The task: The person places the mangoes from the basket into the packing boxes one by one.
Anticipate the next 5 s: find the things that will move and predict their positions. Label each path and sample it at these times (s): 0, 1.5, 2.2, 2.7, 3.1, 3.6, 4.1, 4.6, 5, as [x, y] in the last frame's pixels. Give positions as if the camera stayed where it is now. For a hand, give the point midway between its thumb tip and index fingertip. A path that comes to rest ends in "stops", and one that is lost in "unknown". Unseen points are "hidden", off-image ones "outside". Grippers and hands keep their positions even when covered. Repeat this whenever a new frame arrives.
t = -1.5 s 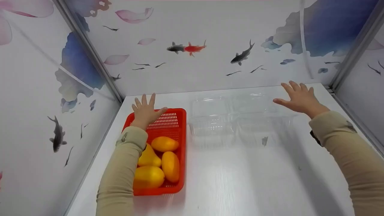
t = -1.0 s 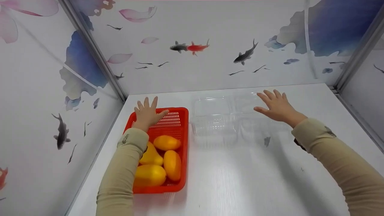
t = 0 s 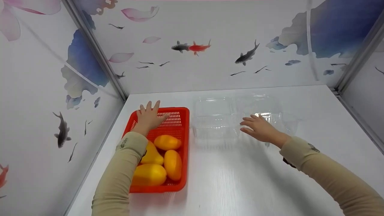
small orange-yellow mango: [167, 142] [167, 142] [170, 143] [170, 142] [172, 141] [172, 140] [169, 137] [167, 130] [176, 119]
right hand: [243, 128] [245, 145] stops

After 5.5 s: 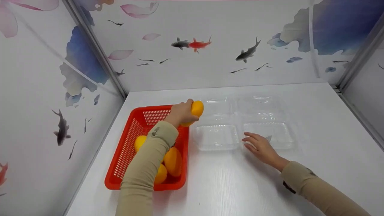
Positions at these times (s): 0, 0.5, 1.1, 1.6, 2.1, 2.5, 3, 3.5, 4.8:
small orange-yellow mango: [193, 113] [211, 115] [227, 125] [231, 131] [230, 134] stops
large curved yellow mango: [143, 146] [143, 146] [143, 146] [143, 146] [143, 146] [143, 146] [143, 146] [143, 146] [151, 152]
left hand: [199, 112] [216, 114] [232, 124] [234, 131] [233, 134] [233, 134] [235, 128] [199, 111] [154, 140]

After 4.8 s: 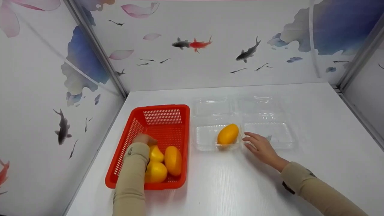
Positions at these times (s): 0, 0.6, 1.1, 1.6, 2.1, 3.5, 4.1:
large curved yellow mango: [151, 151] [151, 150] [151, 144] [153, 127] [170, 114] [215, 127] [214, 128]
left hand: [154, 139] [152, 139] [150, 132] [157, 116] [178, 104] [221, 124] [218, 125]

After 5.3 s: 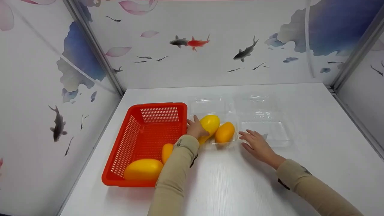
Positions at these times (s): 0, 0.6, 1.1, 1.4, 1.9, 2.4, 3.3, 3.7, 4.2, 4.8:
small orange-yellow mango: [224, 133] [224, 133] [226, 136] [227, 138] [231, 142] stops
large curved yellow mango: [208, 128] [208, 129] [209, 131] [211, 133] stops
clear plastic clamshell box: [212, 123] [213, 123] [213, 125] [215, 127] [218, 129] [219, 126] [220, 128] [220, 134] [220, 137] [220, 138]
clear plastic clamshell box: [261, 121] [261, 121] [263, 121] [267, 120] [273, 119] stops
left hand: [205, 125] [207, 132] [207, 134] [209, 136] [212, 139] [212, 139] [213, 144] [207, 146] [200, 148] [195, 146]
right hand: [243, 142] [238, 128] [237, 110] [237, 111] [244, 114] [245, 109] [249, 106] [252, 118] [252, 136] [250, 146]

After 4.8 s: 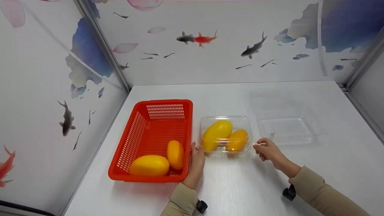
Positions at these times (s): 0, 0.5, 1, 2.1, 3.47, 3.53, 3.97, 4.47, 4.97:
small orange-yellow mango: [237, 140] [237, 140] [237, 140] [237, 137] [227, 108] stops
large curved yellow mango: [217, 134] [217, 134] [217, 134] [217, 131] [210, 103] stops
clear plastic clamshell box: [226, 136] [225, 136] [226, 135] [226, 133] [217, 104] stops
clear plastic clamshell box: [280, 118] [280, 118] [280, 118] [280, 118] [280, 117] [280, 119] [275, 135] [277, 138] [275, 143]
left hand: [200, 144] [204, 145] [204, 145] [229, 149] [224, 112] [225, 112] [249, 132] [255, 144] [251, 142]
right hand: [257, 145] [252, 147] [253, 146] [269, 136] [280, 140] [278, 142] [265, 163] [309, 133] [305, 136]

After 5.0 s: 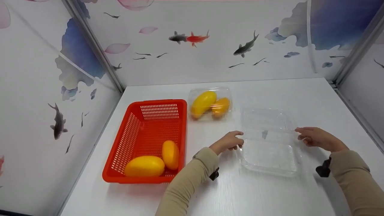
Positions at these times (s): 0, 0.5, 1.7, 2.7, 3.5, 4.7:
clear plastic clamshell box: [268, 140] [268, 136] [228, 127] [217, 127] stops
left hand: [245, 140] [244, 140] [234, 161] [225, 158] [211, 152] [177, 149]
right hand: [298, 133] [296, 128] [254, 118] [247, 132] [245, 140] [246, 141]

